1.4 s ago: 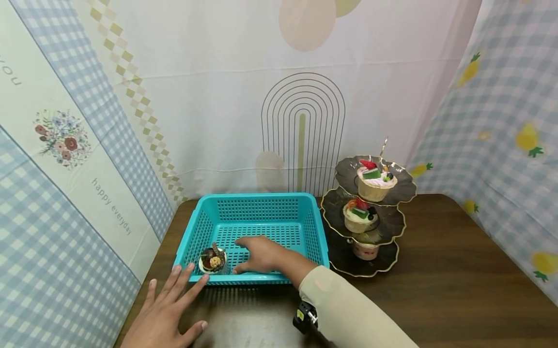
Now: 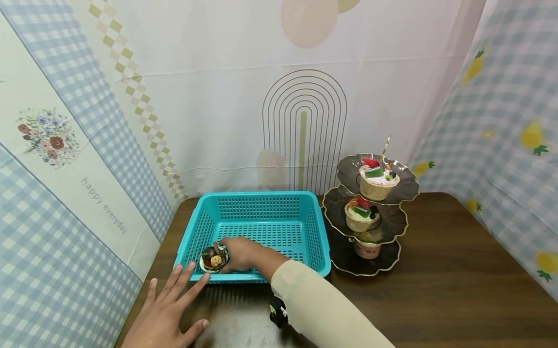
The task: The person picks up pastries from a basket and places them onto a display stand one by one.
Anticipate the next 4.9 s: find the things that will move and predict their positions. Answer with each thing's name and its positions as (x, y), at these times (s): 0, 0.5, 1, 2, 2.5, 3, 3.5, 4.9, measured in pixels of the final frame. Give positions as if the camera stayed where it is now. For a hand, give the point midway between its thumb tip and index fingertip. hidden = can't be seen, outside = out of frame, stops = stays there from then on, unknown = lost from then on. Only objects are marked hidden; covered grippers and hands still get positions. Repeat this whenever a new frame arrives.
chocolate cupcake with cookie topping: (214, 260) (216, 260) (235, 253) (282, 237) (302, 240) (329, 251) (346, 261) (346, 250)
right hand: (220, 258) (221, 259) (239, 252) (286, 234) (307, 237) (334, 248) (352, 258) (348, 252)

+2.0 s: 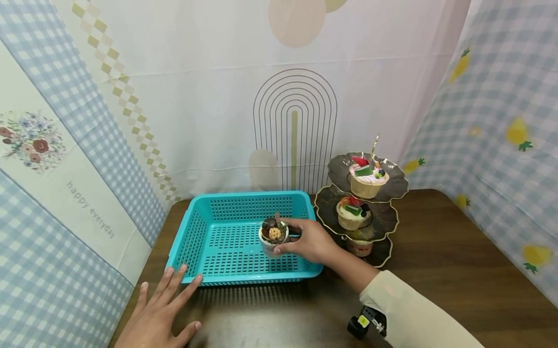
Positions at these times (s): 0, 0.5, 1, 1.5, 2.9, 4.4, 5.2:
chocolate cupcake with cookie topping: (274, 237) (294, 240) (320, 250) (338, 259) (338, 249) (333, 241) (335, 239)
right hand: (279, 234) (299, 236) (326, 247) (344, 257) (341, 251) (336, 240) (338, 235)

